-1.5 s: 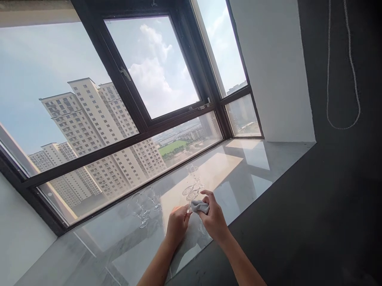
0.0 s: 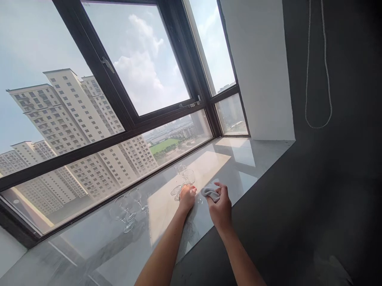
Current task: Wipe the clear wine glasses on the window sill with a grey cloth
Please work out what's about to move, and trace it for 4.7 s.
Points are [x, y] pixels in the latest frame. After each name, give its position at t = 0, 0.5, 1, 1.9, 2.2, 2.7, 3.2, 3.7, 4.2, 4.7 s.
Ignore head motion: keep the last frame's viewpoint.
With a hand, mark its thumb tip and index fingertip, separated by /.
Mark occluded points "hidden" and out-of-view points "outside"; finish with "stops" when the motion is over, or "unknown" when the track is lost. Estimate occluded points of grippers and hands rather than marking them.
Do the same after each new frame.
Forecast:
grey cloth: [211, 193] [211, 193] [211, 195] [203, 204] [192, 211] [185, 212] [188, 210] [191, 209] [184, 213] [196, 199]
clear wine glass: [124, 216] [124, 216] [124, 216] [133, 212] [136, 210] [175, 216] [176, 213] [181, 210] [170, 207] [169, 192]
left hand: [194, 189]/[195, 190] [196, 186]/[190, 188] [183, 193]/[182, 192] unknown
right hand: [209, 193]/[214, 184] [208, 195]/[213, 185] [210, 196]/[214, 187] [202, 205]/[205, 193] [193, 213]/[190, 198] [190, 216]/[182, 202] [189, 214]/[186, 198] [196, 213]/[189, 198] [184, 215]/[183, 201] [192, 201]/[198, 191]

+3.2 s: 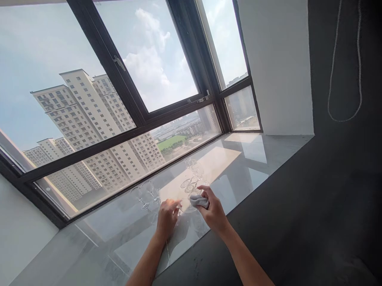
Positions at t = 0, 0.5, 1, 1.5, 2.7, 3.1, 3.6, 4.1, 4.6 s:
grey cloth: [199, 201] [202, 200] [195, 204] [207, 191] [211, 191] [211, 191] [213, 191] [215, 192] [215, 194]
clear wine glass: [187, 203] [193, 201] [183, 197] [181, 184] [182, 171] stops
left hand: [177, 206]/[183, 201] [183, 209]/[186, 212] [187, 208]/[190, 204] [185, 196]/[186, 196] [187, 178]/[186, 180] [188, 179]/[186, 180] [184, 182]/[184, 179] [162, 192]/[158, 185] [144, 201]/[136, 199]
right hand: [200, 205]/[197, 191] [206, 205]/[200, 191] [195, 206]/[194, 193] [203, 193]/[208, 184] [207, 192]/[212, 184] [207, 192]/[212, 184] [209, 192]/[213, 184] stops

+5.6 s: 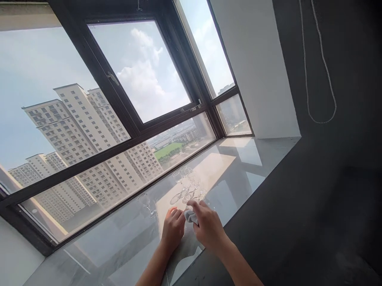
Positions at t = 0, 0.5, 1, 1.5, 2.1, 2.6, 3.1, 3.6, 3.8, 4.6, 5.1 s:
grey cloth: [191, 215] [206, 204] [203, 205] [204, 206] [216, 196] [215, 197] [214, 197] [212, 198] [213, 200] [200, 209] [195, 208]
clear wine glass: [187, 214] [191, 207] [195, 209] [194, 207] [184, 189] stops
clear wine glass: [147, 206] [147, 206] [147, 206] [147, 206] [147, 206] [147, 206] [147, 206] [147, 206] [147, 206] [174, 201] [192, 208]
left hand: [183, 216]/[189, 220] [182, 215]/[185, 208] [186, 217]/[189, 210] [187, 215]/[189, 215] [186, 199]/[187, 202] [188, 197]/[186, 196] [189, 192]/[186, 193] [154, 202]/[147, 201] [144, 210]/[133, 211] [173, 208]/[174, 203] [186, 214]/[188, 217]
right hand: [200, 221]/[188, 205] [205, 208]/[203, 194] [204, 209]/[200, 194] [204, 210]/[201, 194] [212, 198]/[216, 187] [212, 199]/[215, 187] [211, 199]/[214, 187] [210, 200]/[212, 189] [210, 202]/[212, 191] [202, 213]/[197, 199] [199, 213]/[193, 196]

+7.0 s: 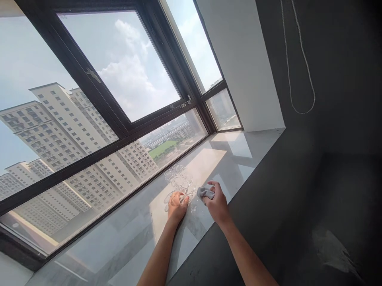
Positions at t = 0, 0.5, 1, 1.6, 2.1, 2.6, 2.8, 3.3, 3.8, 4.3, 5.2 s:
clear wine glass: [176, 187] [176, 187] [176, 187] [176, 187] [175, 188] [117, 234] stops
clear wine glass: [180, 189] [176, 196] [112, 229] stops
left hand: [186, 197]/[185, 196] [184, 206]/[184, 207] [124, 234]/[124, 237] [167, 222]/[169, 218] [183, 201]/[183, 194] [131, 246]/[131, 239] [128, 244]/[127, 239] [128, 243]/[126, 237] [158, 231]/[159, 225] [192, 202]/[192, 194] unknown

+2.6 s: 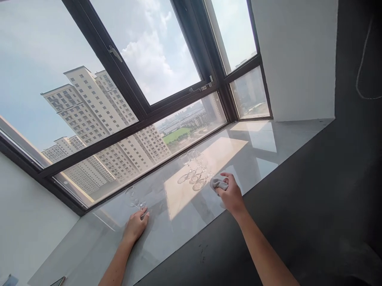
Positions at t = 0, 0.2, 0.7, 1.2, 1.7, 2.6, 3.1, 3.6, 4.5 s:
clear wine glass: [198, 160] [198, 160] [198, 160] [198, 160] [198, 160] [195, 164] [194, 166] [153, 195] [126, 213]
left hand: [148, 214]/[148, 209] [145, 212]/[144, 208] [146, 211]/[144, 206] [171, 207]/[172, 202] [204, 187]/[205, 180] unknown

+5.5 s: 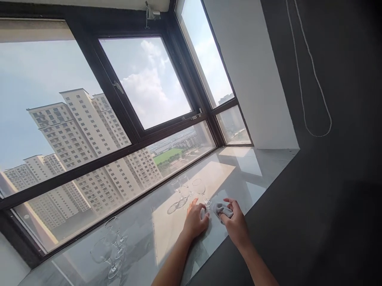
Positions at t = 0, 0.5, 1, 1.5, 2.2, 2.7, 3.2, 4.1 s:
grey cloth: [224, 211] [219, 211] [210, 215] [207, 217] [205, 214] [207, 215] [194, 229] [182, 242]
clear wine glass: [200, 191] [195, 200] [144, 224] [135, 220] [133, 226] stops
clear wine glass: [178, 189] [178, 189] [178, 189] [178, 189] [178, 189] [175, 193] [130, 242] [128, 238]
left hand: [206, 215]/[206, 208] [212, 227]/[211, 214] [159, 241]/[162, 234] [148, 232]/[146, 226] [186, 210]/[185, 199] [187, 210]/[185, 202] [149, 253]/[151, 247] [149, 246]/[145, 240]
right hand: [220, 210]/[223, 201] [216, 211]/[220, 201] [206, 216]/[209, 206] [204, 218]/[207, 209] [203, 216]/[205, 207] [204, 216]/[207, 207] [191, 229]/[195, 218] [180, 245]/[181, 231]

